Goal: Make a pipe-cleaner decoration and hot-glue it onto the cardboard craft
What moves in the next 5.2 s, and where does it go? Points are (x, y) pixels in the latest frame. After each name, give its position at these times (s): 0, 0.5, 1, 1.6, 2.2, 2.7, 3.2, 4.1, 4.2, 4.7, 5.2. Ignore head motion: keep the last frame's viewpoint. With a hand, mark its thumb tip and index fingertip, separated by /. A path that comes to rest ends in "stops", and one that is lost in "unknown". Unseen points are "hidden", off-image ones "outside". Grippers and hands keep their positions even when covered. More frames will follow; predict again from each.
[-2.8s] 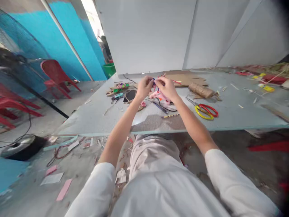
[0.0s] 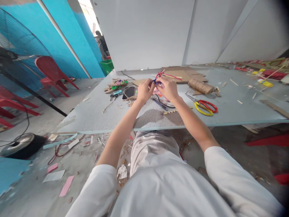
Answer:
blue pipe-cleaner decoration: (155, 82) (156, 79) (155, 85) (152, 89) (152, 87) (155, 83) (154, 83) (153, 84) (153, 84) (155, 83) (155, 82)

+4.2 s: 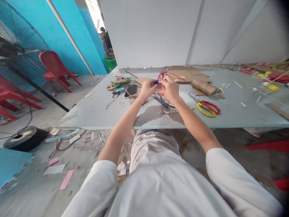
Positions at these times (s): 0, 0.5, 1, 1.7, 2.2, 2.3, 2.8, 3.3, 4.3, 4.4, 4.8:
blue pipe-cleaner decoration: (156, 83) (158, 82) (158, 81) (160, 81) (146, 75) (146, 75) (148, 74) (146, 71) (150, 74) (149, 75) (146, 74)
scissors with red and yellow handles: (205, 107) (205, 107) (205, 107) (205, 107) (204, 106) (205, 104) (210, 93) (163, 86) (165, 88) (163, 87) (171, 80)
left hand: (157, 85)/(159, 84) (157, 85)/(160, 83) (156, 84)/(158, 82) (158, 85)/(160, 82) (146, 73)/(147, 73) (146, 74)/(147, 74) (146, 73)/(147, 74) (145, 73)/(147, 74) (149, 74)/(151, 76) (148, 74)/(149, 76) (146, 74)/(147, 75)
right hand: (161, 83)/(158, 84) (161, 83)/(160, 83) (160, 84)/(159, 81) (160, 83)/(160, 84) (200, 99)/(206, 99) unknown

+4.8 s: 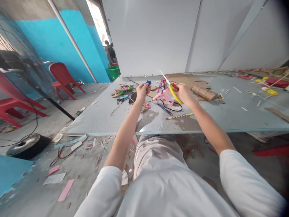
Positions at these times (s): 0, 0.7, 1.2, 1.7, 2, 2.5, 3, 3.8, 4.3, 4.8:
blue pipe-cleaner decoration: (149, 83) (167, 93) (163, 90) (162, 89) (162, 91) (159, 91) (161, 90) (163, 89) (164, 91) (166, 91)
scissors with red and yellow handles: (172, 88) (206, 111) stops
left hand: (148, 82)/(149, 83) (164, 94)/(166, 92) (163, 93)/(164, 90) (162, 91)/(164, 88) (162, 92)/(164, 89) (157, 92)/(160, 91) (160, 90)/(164, 89) (162, 91)/(164, 89) (162, 92)/(166, 88) (163, 94)/(168, 89)
right hand: (168, 89)/(173, 93) (188, 92)/(190, 93) (164, 89)/(163, 89) (165, 91)/(163, 88) (164, 92)/(162, 90) (161, 94)/(158, 90) (164, 91)/(162, 90) (165, 90)/(163, 89) (165, 92)/(163, 90) (165, 91)/(165, 92)

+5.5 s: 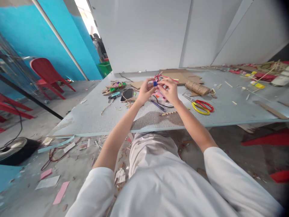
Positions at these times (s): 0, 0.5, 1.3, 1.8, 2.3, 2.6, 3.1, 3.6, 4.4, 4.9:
blue pipe-cleaner decoration: (155, 84) (156, 83) (156, 87) (155, 81) (158, 85) (156, 86) (148, 83) (145, 80) stops
pink hot glue gun: (160, 94) (160, 94) (160, 94) (160, 94) (160, 94) (160, 94) (160, 94) (158, 91) (165, 83) (166, 83)
left hand: (157, 87)/(157, 79) (157, 87)/(158, 85) (155, 89)/(157, 87) (154, 83)/(157, 82) (156, 89)/(157, 83) (155, 87)/(156, 86) (147, 82)/(149, 82) (147, 81)/(147, 79) (145, 82)/(142, 82) (146, 80)/(144, 84)
right hand: (158, 85)/(157, 84) (158, 86)/(157, 86) (157, 87)/(161, 86) (160, 82)/(160, 85) (157, 85)/(159, 85) (157, 86)/(157, 86) (168, 87)/(169, 86) (157, 95)/(158, 89) (161, 87)/(162, 88) (162, 85)/(163, 85)

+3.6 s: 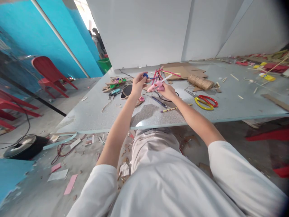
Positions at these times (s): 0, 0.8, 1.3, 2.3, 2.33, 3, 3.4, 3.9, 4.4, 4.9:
pink hot glue gun: (158, 86) (165, 76) stops
right hand: (158, 91)/(159, 84) (162, 82)/(164, 83) (163, 80)/(165, 80) (164, 80)/(166, 79) stops

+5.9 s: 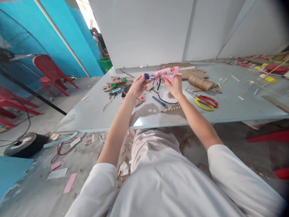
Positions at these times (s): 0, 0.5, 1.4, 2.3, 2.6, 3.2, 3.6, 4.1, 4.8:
blue pipe-cleaner decoration: (147, 76) (147, 77) (147, 77) (147, 78) (148, 77) (148, 77) (148, 77) (148, 77) (150, 83)
left hand: (145, 72)/(147, 77) (145, 72)/(147, 78) (144, 72)/(146, 79) (146, 74)/(147, 79) (148, 76)/(147, 78) (150, 78)/(148, 78) (150, 78)/(148, 78) (151, 81)/(148, 76) (152, 86)/(148, 81)
right hand: (164, 80)/(167, 79) (164, 80)/(167, 79) (163, 80)/(166, 78) (164, 80)/(167, 78) (166, 80)/(168, 77) (166, 80)/(170, 75) (167, 80)/(170, 74) (167, 79)/(171, 73) (168, 78)/(172, 72)

